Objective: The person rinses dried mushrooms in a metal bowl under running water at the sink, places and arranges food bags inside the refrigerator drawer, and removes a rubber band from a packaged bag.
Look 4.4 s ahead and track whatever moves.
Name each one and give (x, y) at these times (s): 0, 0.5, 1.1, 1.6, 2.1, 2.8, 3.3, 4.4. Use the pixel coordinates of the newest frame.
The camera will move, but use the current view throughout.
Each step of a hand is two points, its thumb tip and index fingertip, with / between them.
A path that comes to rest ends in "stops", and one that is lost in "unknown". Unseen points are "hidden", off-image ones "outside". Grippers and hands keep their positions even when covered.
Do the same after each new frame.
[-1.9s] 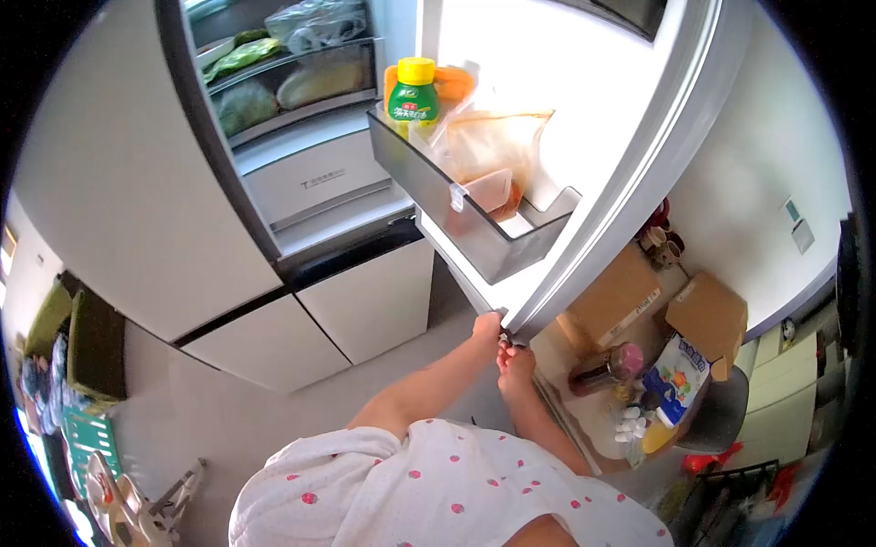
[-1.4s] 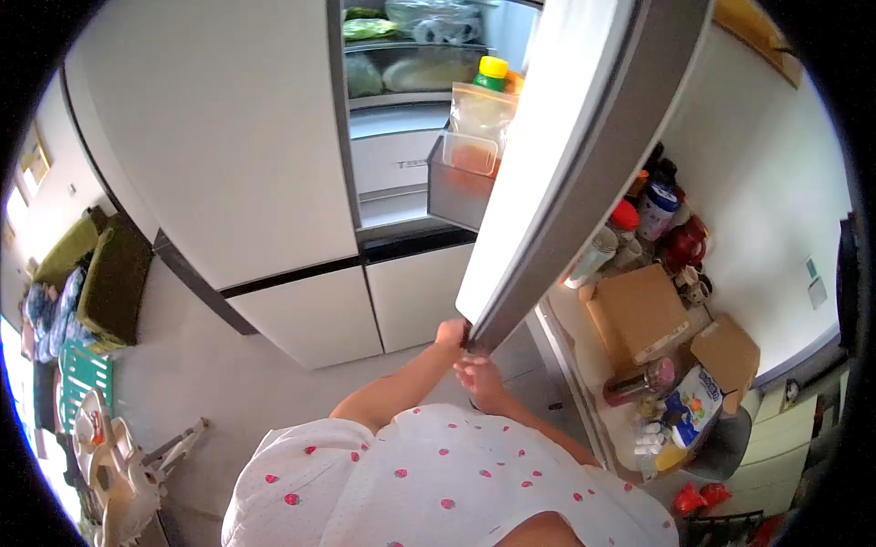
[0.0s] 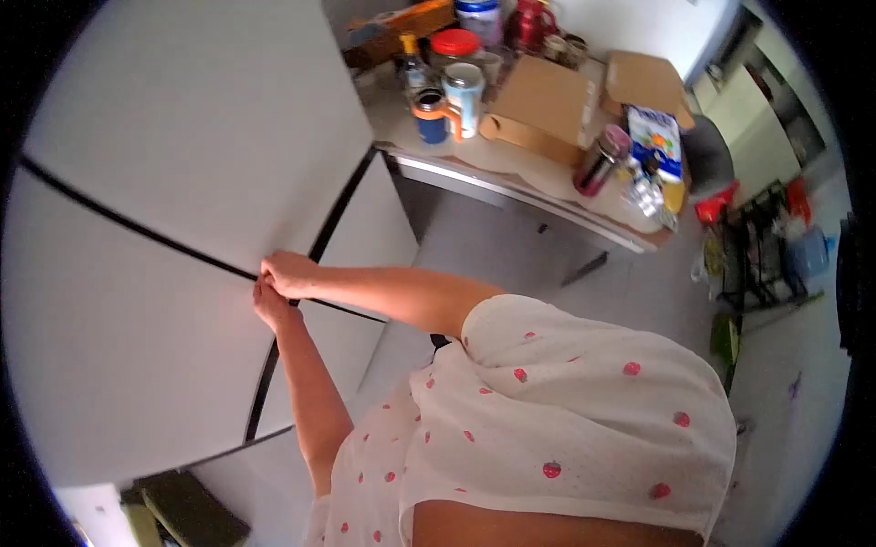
white upper right refrigerator door: (199, 123) (262, 124) (262, 124) hidden hidden hidden hidden hidden
left hand: (261, 281)/(268, 263) (483, 255)/(495, 253) (745, 268)/(747, 267) (774, 251)/(774, 253) (783, 208)/(783, 209) (759, 120)/(760, 121) (742, 81)/(741, 81) (687, 22)/(686, 21)
right hand: (269, 277)/(271, 278) (500, 263)/(493, 257) (748, 277)/(745, 270) (771, 257)/(770, 253) (786, 211)/(784, 208) (761, 123)/(758, 120) (745, 84)/(742, 81) (691, 22)/(688, 20)

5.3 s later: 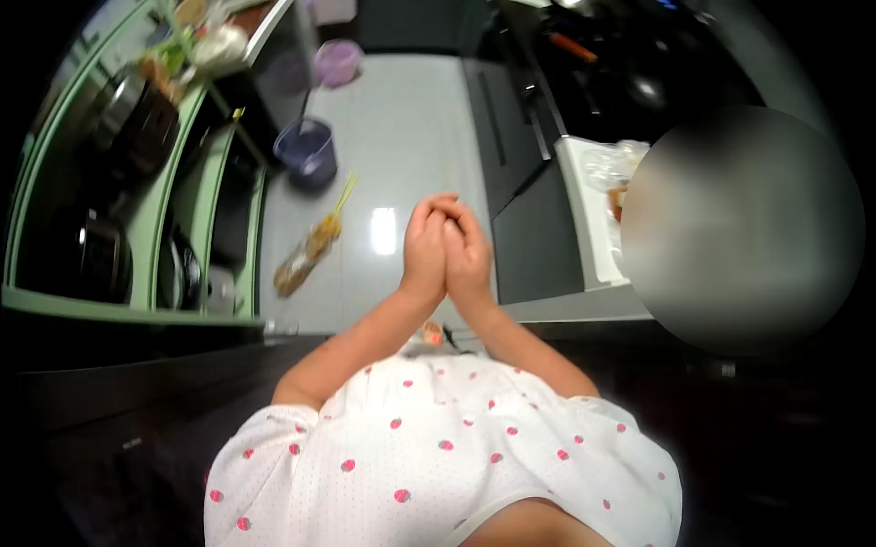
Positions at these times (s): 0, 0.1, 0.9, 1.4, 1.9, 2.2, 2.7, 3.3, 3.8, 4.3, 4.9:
long clear bag of brown food with yellow tie: (308, 254) (308, 254) (308, 254) (308, 254) (308, 254) (308, 254) (308, 254) (301, 254) (305, 253) (290, 243) (269, 234)
left hand: (438, 213)/(451, 201) (429, 182)/(442, 171) (375, 56)/(382, 51) (343, 50)/(347, 45) (284, 89)/(288, 82) (284, 133)/(285, 128) (309, 220)/(313, 219) (309, 250)/(321, 259) (312, 245)/(325, 249) (306, 247)/(312, 242) (289, 236)/(294, 226)
right hand: (451, 226)/(438, 210) (440, 195)/(428, 184) (380, 52)/(372, 52) (348, 46)/(340, 49) (287, 82)/(280, 85) (283, 124)/(279, 129) (315, 204)/(312, 202) (326, 230)/(314, 219) (331, 231)/(338, 231) (306, 230)/(306, 232) (294, 217)/(287, 222)

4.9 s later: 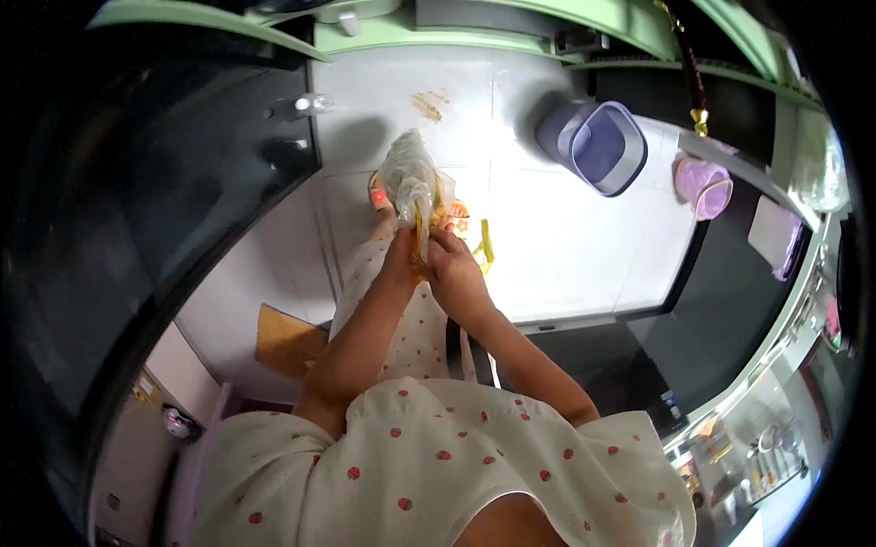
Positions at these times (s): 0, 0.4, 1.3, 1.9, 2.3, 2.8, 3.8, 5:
long clear bag of brown food with yellow tie: (412, 181) (356, 299) (199, 404) (106, 358) (50, 315) hidden hidden hidden
left hand: (410, 213)/(435, 210) (370, 301)/(398, 284) (221, 366)/(208, 368) (110, 347)/(111, 337) (67, 296)/(72, 288) unknown
right hand: (431, 266)/(424, 248) (420, 366)/(398, 347) (202, 458)/(197, 448) (110, 383)/(112, 375) (29, 356)/(30, 354) unknown

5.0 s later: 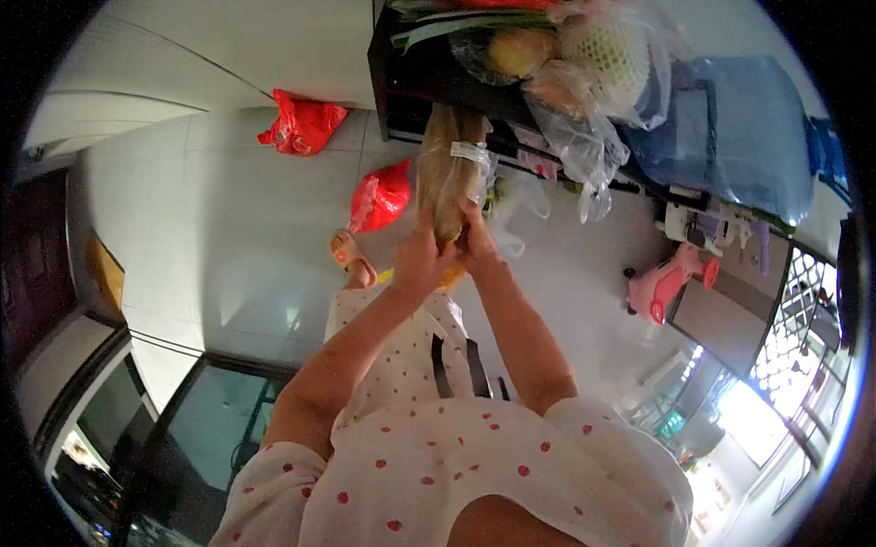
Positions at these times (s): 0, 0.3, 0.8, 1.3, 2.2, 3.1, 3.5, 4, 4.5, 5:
long clear bag of brown food with yellow tie: (453, 175) (447, 143) (458, 118) (450, 110) (439, 88) hidden hidden hidden hidden hidden
left hand: (451, 245)/(423, 202) (454, 193)/(431, 155) (467, 136)/(457, 115) (454, 108)/(449, 98) (369, 179)/(371, 163) (192, 388)/(197, 371) (108, 434)/(103, 422) (89, 464)/(85, 456) (85, 463)/(83, 458) (115, 497)/(114, 494)
right hand: (463, 195)/(443, 198) (464, 153)/(449, 152) (487, 111)/(473, 100) (474, 73)/(463, 67) (427, 58)/(418, 66) (222, 347)/(232, 349) (105, 430)/(109, 428) (83, 460)/(86, 456) (80, 459)/(82, 458) (110, 493)/(111, 491)

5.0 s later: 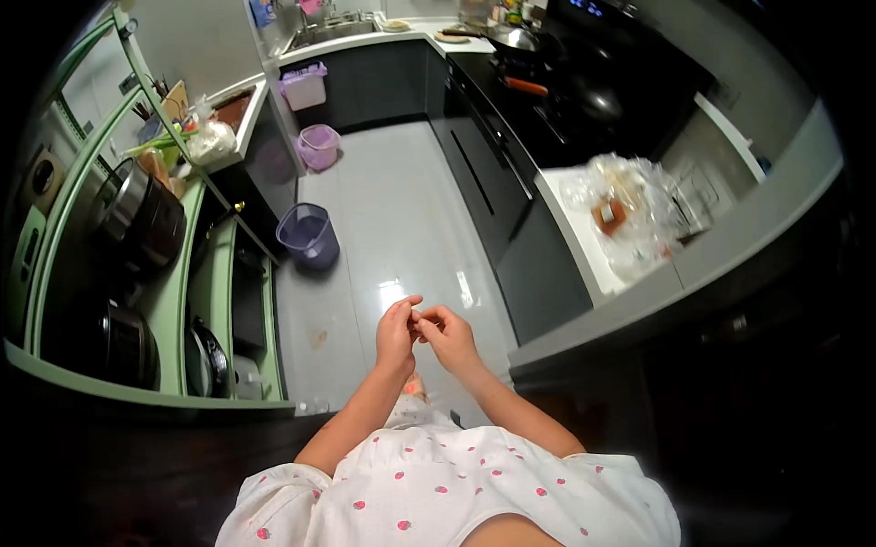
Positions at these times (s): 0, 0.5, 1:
handful of dried mushrooms: hidden (397, 165) (362, 100)
left hand: (407, 305)/(420, 302) (390, 152)/(398, 152) (354, 92)/(360, 93)
right hand: (420, 319)/(420, 321) (400, 160)/(398, 164) (362, 95)/(362, 100)

